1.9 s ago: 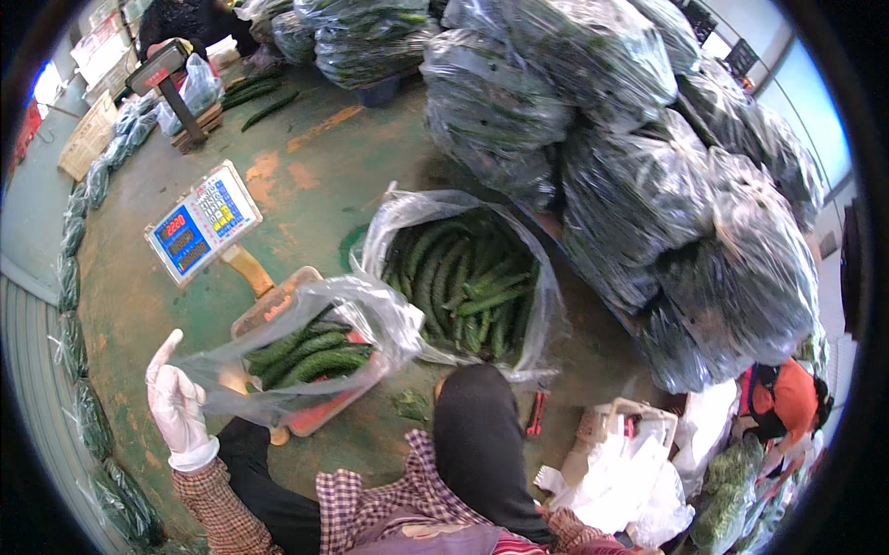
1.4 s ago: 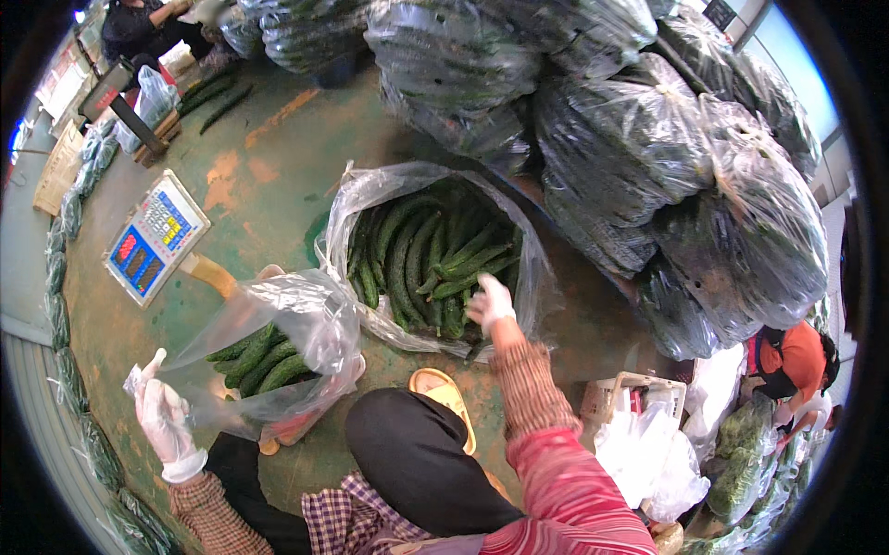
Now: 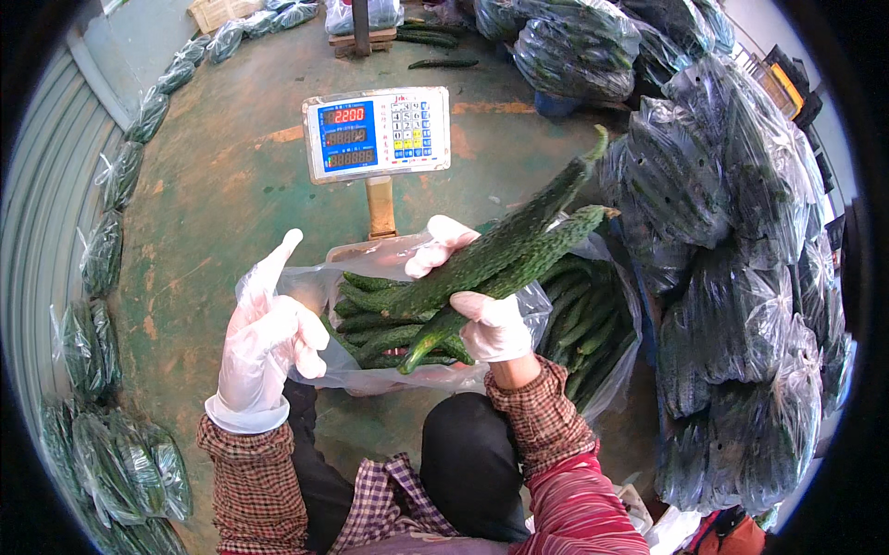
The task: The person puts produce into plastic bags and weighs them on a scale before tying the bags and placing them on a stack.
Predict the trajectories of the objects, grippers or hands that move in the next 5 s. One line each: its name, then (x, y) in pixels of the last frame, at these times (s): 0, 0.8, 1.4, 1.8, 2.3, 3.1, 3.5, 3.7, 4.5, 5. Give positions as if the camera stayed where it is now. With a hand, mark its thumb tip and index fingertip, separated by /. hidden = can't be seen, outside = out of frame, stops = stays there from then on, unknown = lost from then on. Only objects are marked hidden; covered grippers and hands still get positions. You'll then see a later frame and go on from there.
clear plastic bag of cucumbers: (382, 326) (405, 312) (439, 328) (430, 329) (410, 325) (456, 324) (458, 324) (449, 323) (436, 328) (450, 335)
pair of cucumbers: (493, 261) (413, 317) hidden hidden hidden hidden hidden hidden hidden hidden
dark green cucumber: hidden (600, 349) (588, 351) (522, 324) hidden hidden hidden hidden hidden hidden
straight cucumber with stem: hidden hidden hidden hidden hidden (639, 317) (669, 317) (660, 323) (711, 340) (655, 383)
slim bumpy cucumber: hidden hidden hidden hidden hidden (602, 346) (637, 357) (643, 337) (635, 381) (687, 390)
left hand: (288, 311)/(289, 244) (254, 302)/(238, 240) (298, 277)/(282, 213) (314, 291)/(289, 220) (261, 289)/(227, 233) (354, 287)/(329, 232) (337, 301)/(358, 256) (316, 296)/(340, 261) (296, 315)/(326, 283) (331, 314)/(348, 305)
right hand: (461, 304)/(446, 234) (485, 348)/(470, 315) (582, 356)/(595, 349) (528, 391)/(526, 339) (566, 336)/(586, 322) (574, 344)/(576, 350) (596, 378)/(585, 338) (605, 363)/(587, 322) (564, 390)/(572, 365) (631, 406)/(635, 359)

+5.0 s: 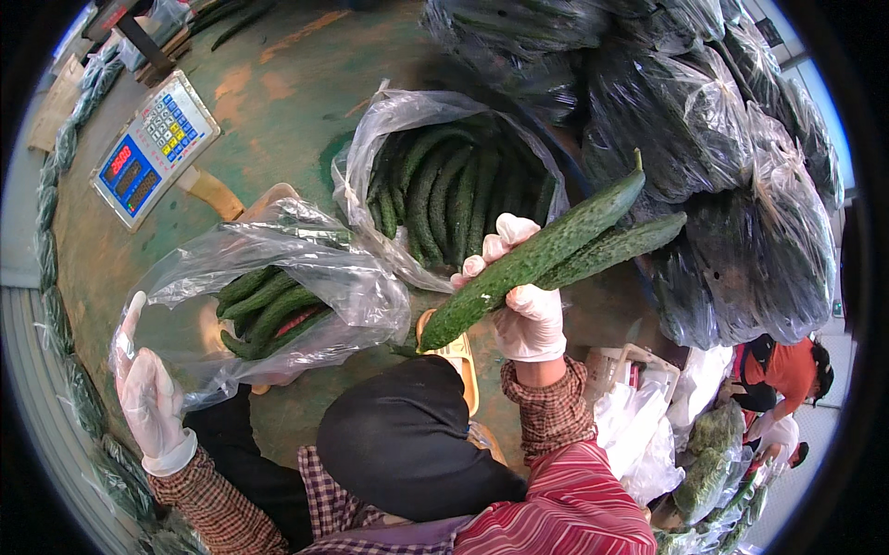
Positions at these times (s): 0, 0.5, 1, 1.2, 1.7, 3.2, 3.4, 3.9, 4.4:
clear plastic bag of cucumbers: (271, 302) (259, 307) (295, 298) (280, 292) (283, 283) (241, 285) (285, 284) (283, 287) (268, 294)
straight cucumber with stem: (535, 259) (405, 281) (531, 355) (525, 303) stops
slim bumpy cucumber: (604, 251) (546, 250) (567, 336) (566, 254) (506, 205) (272, 296) hidden hidden hidden
long curved cucumber: hidden hidden hidden hidden hidden (521, 224) (521, 224) (511, 227) (524, 204)
left hand: (147, 356)/(155, 338) (139, 364)/(124, 312) (143, 347)/(131, 300) (142, 339)/(131, 299) (143, 334)/(132, 296) (78, 335)/(75, 295) (99, 327)/(95, 294) (116, 315)/(110, 287) (112, 333)/(107, 303)
right hand: (519, 302)/(510, 224) (499, 246)/(484, 227) (517, 356)/(532, 348) (520, 288)/(528, 281) (509, 234)/(503, 229) (349, 220)/(327, 196) (462, 233)/(461, 225) (487, 260)/(517, 243) (569, 295)/(525, 269)

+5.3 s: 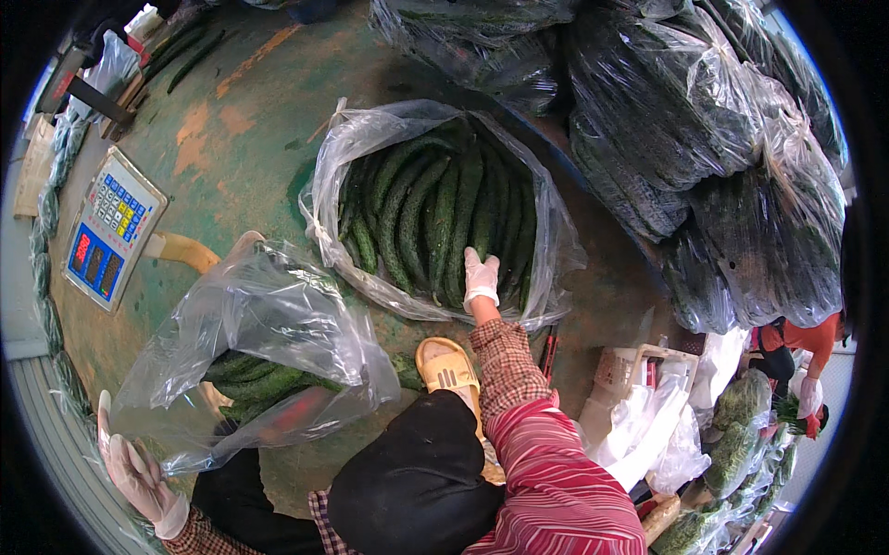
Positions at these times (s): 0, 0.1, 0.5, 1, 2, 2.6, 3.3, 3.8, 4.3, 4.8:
clear plastic bag of cucumbers: (257, 358) (256, 359) (256, 362) (254, 365) (210, 408) (240, 374) (259, 359) (260, 361) (259, 360) (267, 357)
large thick cucumber: (464, 222) (464, 222) (460, 228) (463, 196) (339, 315) (233, 384) stops
thick bright green cucumber: hidden hidden hidden hidden hidden (477, 236) (477, 236) (477, 236) (490, 240) (465, 272)
left hand: (110, 431)/(101, 400) (111, 432)/(102, 401) (116, 433)/(103, 398) (122, 435)/(108, 399) (117, 448)/(107, 407) (119, 486)/(99, 438) (116, 426)/(105, 392) (118, 433)/(109, 403) (113, 425)/(108, 394) (123, 427)/(113, 394)
right hand: (464, 250)/(489, 255) (465, 248)/(489, 248) (472, 288)/(472, 280) (440, 271)/(480, 236) (607, 423)/(515, 358) (418, 326)/(394, 316) (510, 281)/(542, 265) (501, 288)/(538, 268) (478, 283)/(500, 258) (506, 296)/(505, 297)

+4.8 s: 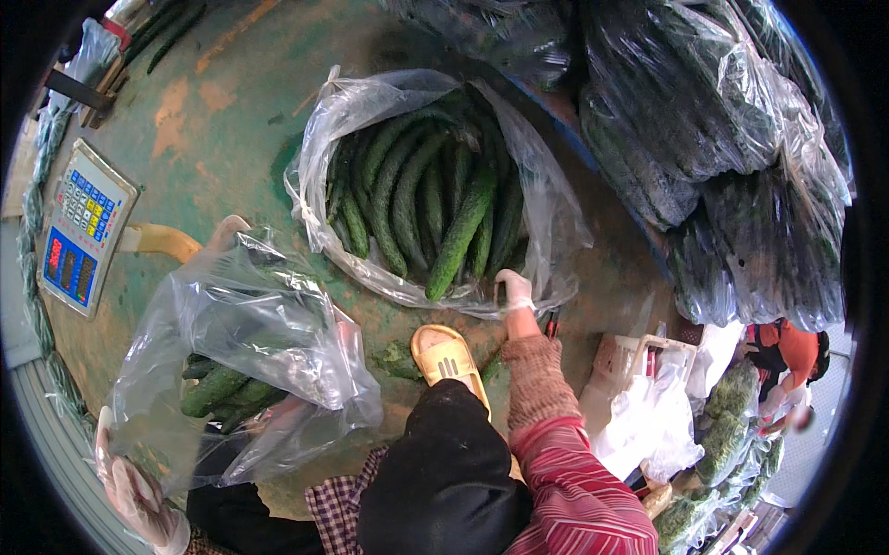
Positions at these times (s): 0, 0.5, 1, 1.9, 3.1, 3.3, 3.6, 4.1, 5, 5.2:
clear plastic bag of cucumbers: (247, 361) (210, 390) (214, 388) (161, 423) (139, 455) (162, 426) (214, 373) (241, 363) (197, 385) (213, 384)
thick bright green cucumber: (463, 233) (463, 233) (457, 233) (252, 402) (223, 385) (223, 385) (223, 385) (223, 385) (223, 385) hidden
dark bumpy cucumber: (506, 233) (399, 252) (245, 422) (245, 422) (245, 422) (245, 422) (245, 422) (245, 422) hidden hidden
green cucumber: hidden hidden hidden hidden hidden hidden (421, 239) (443, 193) (232, 407) (228, 386)
left hand: (111, 455)/(97, 418) (112, 467)/(96, 428) (116, 502)/(98, 457) (114, 511)/(94, 448) (129, 502)/(119, 462) (130, 502)/(123, 457) (123, 498)/(102, 453) (117, 468)/(107, 432) (121, 501)/(105, 454) (136, 492)/(113, 443)
right hand: (497, 277)/(496, 278) (419, 362)/(410, 279) (456, 216)/(470, 199) (343, 465)/(277, 390) (242, 295)/(222, 275) (242, 357)/(211, 319) (248, 415)/(208, 395) (447, 231)/(456, 197) (230, 386)/(210, 368) (369, 204)/(381, 197)

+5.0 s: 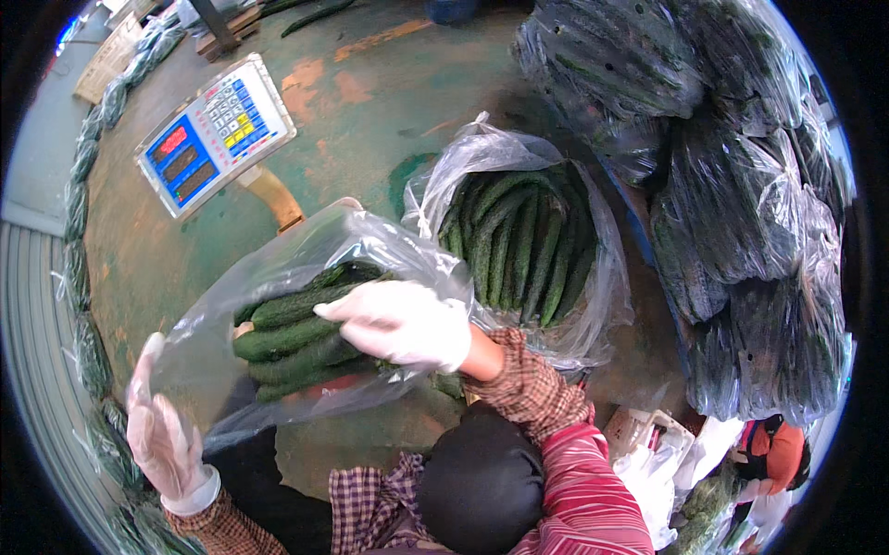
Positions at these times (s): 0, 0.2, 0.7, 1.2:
clear plastic bag of cucumbers: (306, 322) (332, 325) (261, 351) (291, 344)
green cucumber: (313, 358) (311, 338) stops
hooked dark cucumber: (486, 236) (486, 231) (548, 203) (273, 327)
left hand: (147, 395)/(144, 341) (179, 394)/(173, 335) (175, 407)/(202, 389) (147, 397)/(164, 360)
right hand: (355, 332)/(337, 310) (484, 237)/(493, 235) (573, 274)/(572, 271) (334, 325)/(314, 292)

